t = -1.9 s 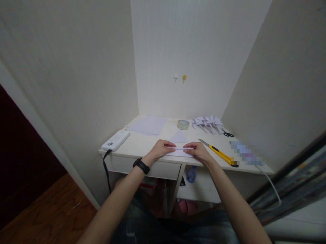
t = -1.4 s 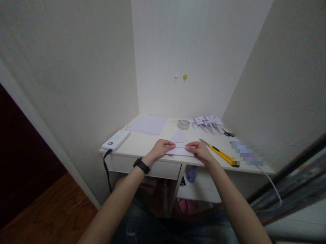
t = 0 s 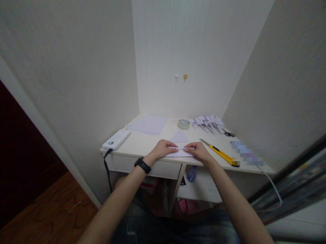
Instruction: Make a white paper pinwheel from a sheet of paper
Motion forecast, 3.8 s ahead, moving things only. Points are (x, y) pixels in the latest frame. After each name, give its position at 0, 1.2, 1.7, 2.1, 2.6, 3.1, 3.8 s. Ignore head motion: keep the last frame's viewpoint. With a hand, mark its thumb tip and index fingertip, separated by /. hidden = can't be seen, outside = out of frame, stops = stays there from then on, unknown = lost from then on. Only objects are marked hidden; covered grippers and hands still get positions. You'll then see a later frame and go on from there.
left hand: (178, 151)/(177, 148) (178, 150)/(178, 147) (176, 149)/(176, 146) (175, 148)/(176, 145) (176, 144)/(176, 143) (177, 145)/(176, 144) (177, 148)/(176, 146)

